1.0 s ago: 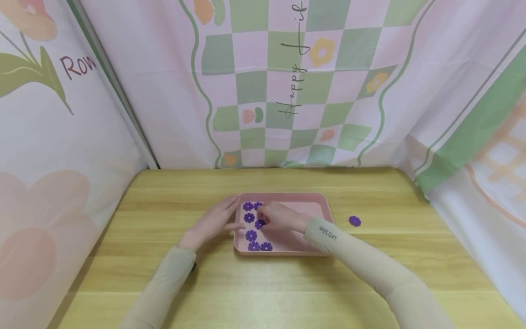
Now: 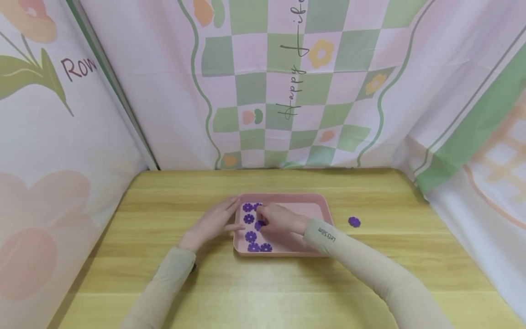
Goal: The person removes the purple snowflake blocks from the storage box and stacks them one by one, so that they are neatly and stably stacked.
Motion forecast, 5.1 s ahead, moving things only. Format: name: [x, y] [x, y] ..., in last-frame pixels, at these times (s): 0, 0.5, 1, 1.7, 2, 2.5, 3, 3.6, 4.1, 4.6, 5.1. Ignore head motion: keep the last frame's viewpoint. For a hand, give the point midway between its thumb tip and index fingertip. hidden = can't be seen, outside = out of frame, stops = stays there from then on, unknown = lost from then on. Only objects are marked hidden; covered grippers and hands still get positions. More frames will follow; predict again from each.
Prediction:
purple snowflake block: [259, 226] [259, 225] [259, 225] [261, 224] [266, 223] [275, 221] [286, 218] [304, 211] [318, 207] [331, 207] [344, 213]
right hand: [271, 226] [270, 226] [271, 227] [272, 228] [276, 226] [285, 224] [296, 222] [315, 216] [329, 209] [343, 209] [356, 216]

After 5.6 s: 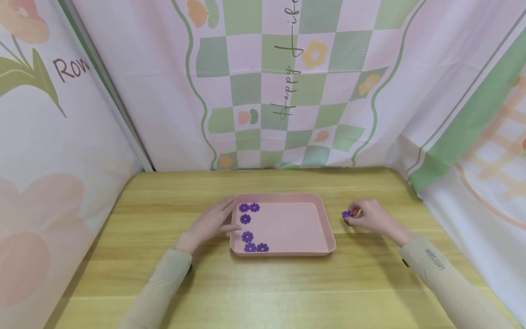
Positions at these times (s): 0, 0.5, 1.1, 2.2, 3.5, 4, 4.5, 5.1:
right hand: [358, 217] [361, 219] [361, 221] [360, 220] [331, 208] [317, 215] [306, 224] [292, 236]

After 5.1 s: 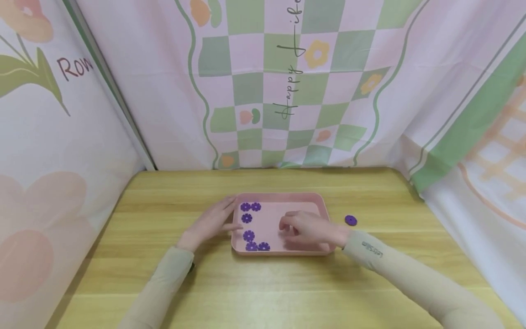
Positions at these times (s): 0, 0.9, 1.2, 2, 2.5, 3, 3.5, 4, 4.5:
right hand: [293, 235] [278, 243] [277, 242] [274, 245] [276, 245] [277, 245] [277, 245] [279, 244] [281, 243]

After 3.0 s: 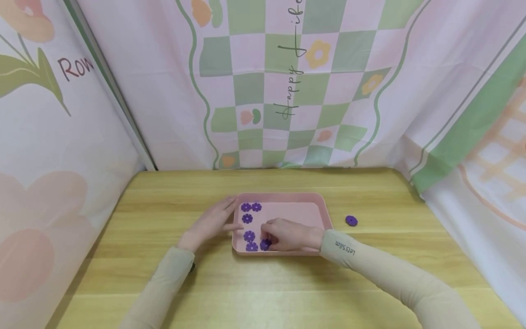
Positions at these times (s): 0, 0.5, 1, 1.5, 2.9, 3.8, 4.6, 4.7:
purple snowflake block: [265, 244] [265, 244] [265, 244] [266, 242] [294, 223] [321, 212] [340, 210] [342, 211]
right hand: [277, 245] [278, 245] [280, 244] [281, 243] [312, 225] [338, 216] [357, 214] [359, 215]

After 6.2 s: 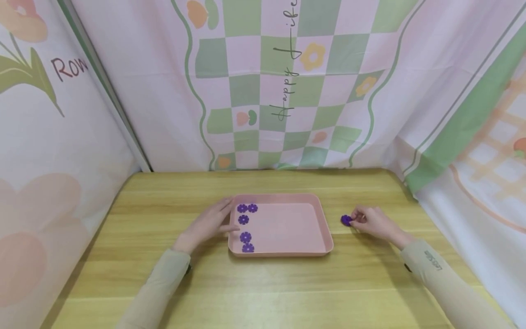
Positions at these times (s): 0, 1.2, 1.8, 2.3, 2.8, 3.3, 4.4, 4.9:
right hand: [363, 222] [357, 216] [333, 209] [315, 205] [297, 205] [284, 206] [268, 209] [263, 210]

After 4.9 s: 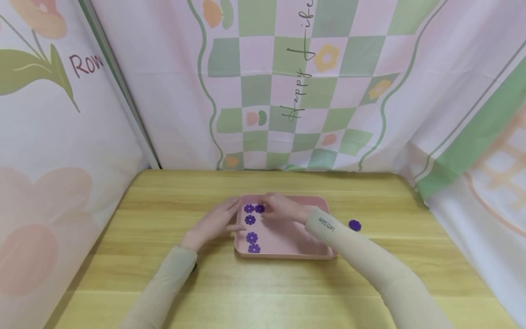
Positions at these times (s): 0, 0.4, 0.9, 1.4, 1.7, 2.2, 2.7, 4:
purple snowflake block: [260, 208] [260, 208] [260, 210] [260, 210] [260, 210] [259, 210] [259, 210] [267, 216]
right hand: [271, 211] [269, 212] [271, 213] [271, 213] [271, 212] [271, 213] [271, 212] [281, 216]

